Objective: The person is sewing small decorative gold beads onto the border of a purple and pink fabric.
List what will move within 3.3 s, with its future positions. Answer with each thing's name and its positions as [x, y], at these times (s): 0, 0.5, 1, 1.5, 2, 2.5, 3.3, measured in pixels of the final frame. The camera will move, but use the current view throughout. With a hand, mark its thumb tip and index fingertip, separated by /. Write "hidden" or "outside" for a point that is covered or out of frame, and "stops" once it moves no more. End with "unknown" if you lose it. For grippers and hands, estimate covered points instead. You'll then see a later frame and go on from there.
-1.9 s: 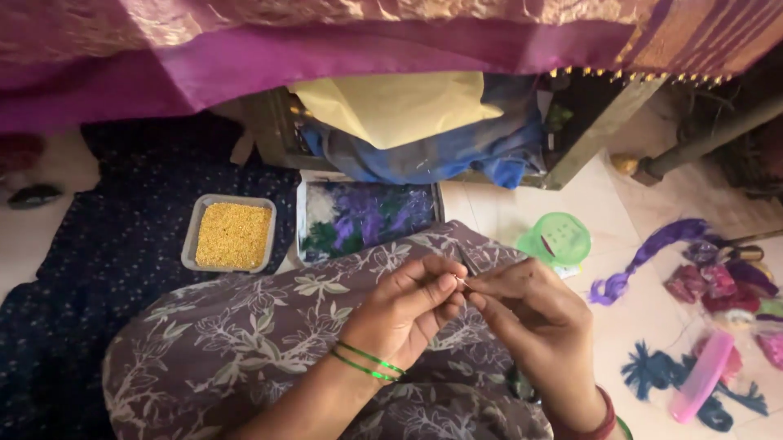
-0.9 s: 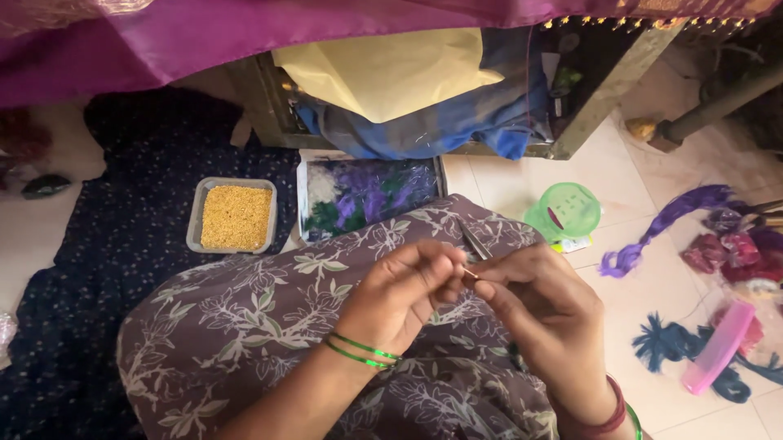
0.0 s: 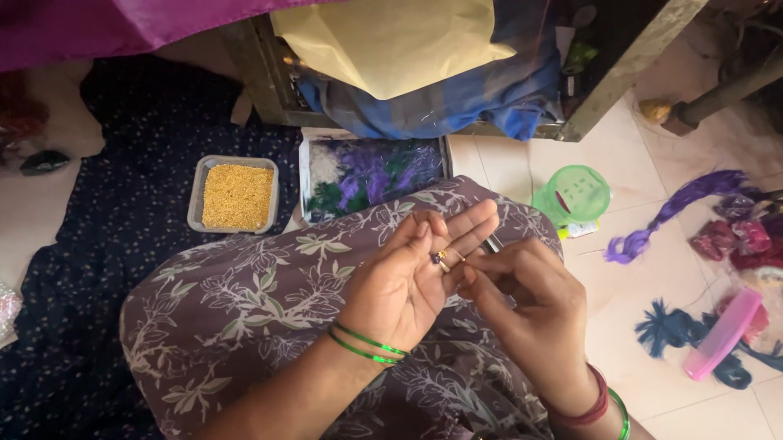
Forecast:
sewing needle with thread: [460, 257] [449, 278] [451, 283] [447, 275] [449, 269] [466, 260] [465, 264]
small gold and purple beads: [439, 257] [434, 262] [434, 263] [437, 266] [444, 265] [472, 262] [472, 269]
left hand: [422, 224]/[438, 235] [416, 224]/[434, 231] [418, 225]/[434, 230] [419, 226]/[436, 233] [431, 235]/[448, 239] [441, 254]/[459, 246] [447, 257]/[468, 251]
right hand: [471, 277]/[476, 266] [463, 297]/[464, 281] [468, 303]/[468, 290] [458, 291]/[462, 276] [456, 282]/[462, 269] [480, 283]/[486, 271] [482, 288]/[487, 274]

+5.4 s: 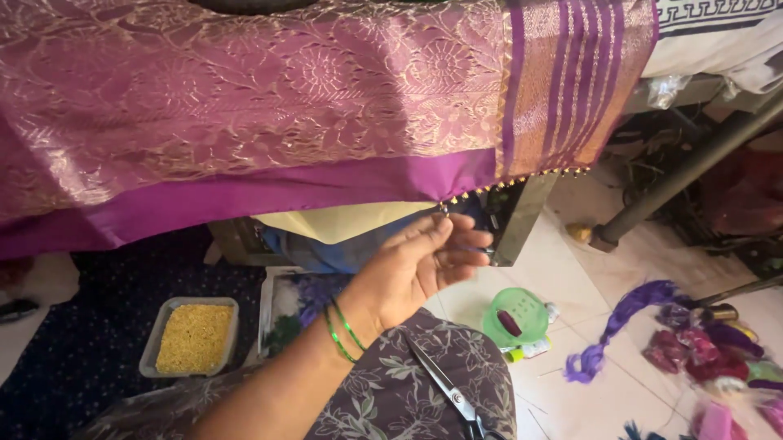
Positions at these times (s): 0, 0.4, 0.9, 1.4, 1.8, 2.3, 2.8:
left hand: [444, 227]/[469, 224] [431, 213]/[432, 214] [433, 215]/[451, 214] [436, 215]/[456, 213] [440, 216]/[454, 215] [438, 212]/[443, 217] [433, 204]/[432, 222]

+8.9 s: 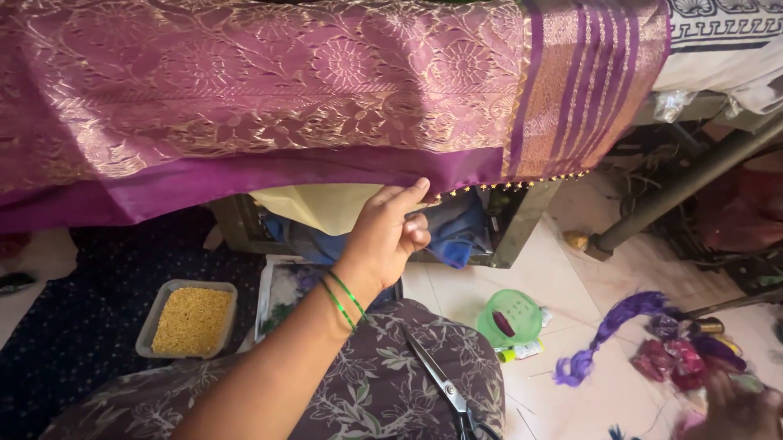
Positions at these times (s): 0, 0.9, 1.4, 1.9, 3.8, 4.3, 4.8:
left hand: [421, 183]/[414, 198] [438, 203]/[441, 210] [436, 202]/[441, 209] [439, 206]/[441, 208] [418, 197]/[416, 207] [423, 195]/[423, 206] [420, 195]/[426, 201]
right hand: [743, 385]/[763, 386] [483, 207]/[463, 193] [482, 208]/[459, 194] [478, 211]/[455, 196] unknown

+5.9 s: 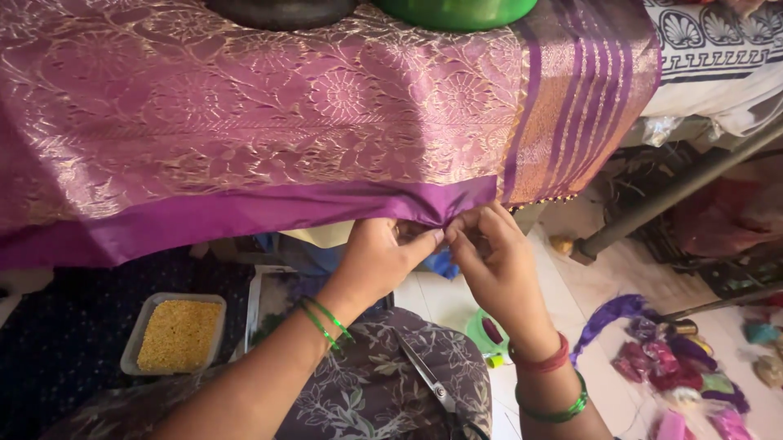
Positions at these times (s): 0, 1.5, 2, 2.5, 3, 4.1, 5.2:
purple and pink brocade saree: [361, 125] [360, 131] [372, 135] [376, 122] [378, 123] [362, 124] [376, 133]
sewing needle with thread: [447, 229] [474, 215] [494, 200] [521, 191] [454, 225] hidden hidden
left hand: [439, 236]/[439, 218] [440, 228]/[440, 221] [451, 234]/[440, 222] [427, 206]/[454, 217] [424, 208]/[451, 222] [409, 203]/[427, 213] [418, 214]/[436, 229]
right hand: [454, 235]/[457, 233] [470, 232]/[475, 224] [494, 216]/[498, 209] [538, 218]/[555, 191] [474, 234]/[457, 215] [436, 278]/[416, 258] unknown

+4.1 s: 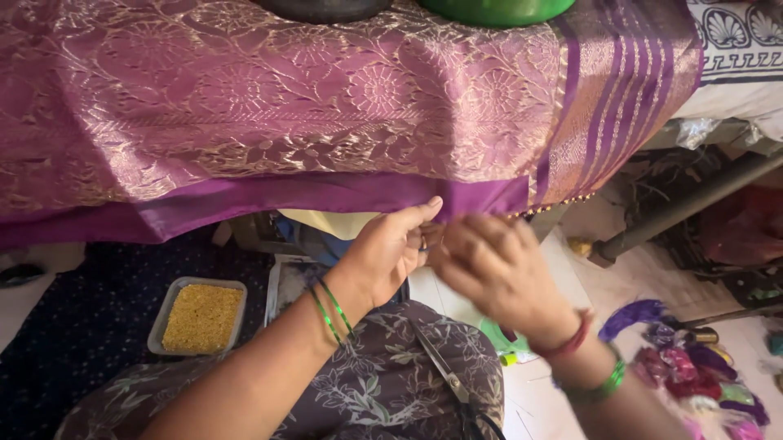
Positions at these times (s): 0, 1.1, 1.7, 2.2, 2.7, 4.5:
purple and pink brocade saree: [389, 120] [402, 129] [401, 120] [396, 119] [394, 119] [391, 127]
sewing needle with thread: hidden hidden [495, 232] [461, 224] [452, 220] hidden
left hand: [431, 200]/[449, 212] [440, 212]/[458, 228] [437, 207]/[431, 223] [436, 208]/[425, 227] [436, 213]/[421, 253] [432, 211]/[448, 229]

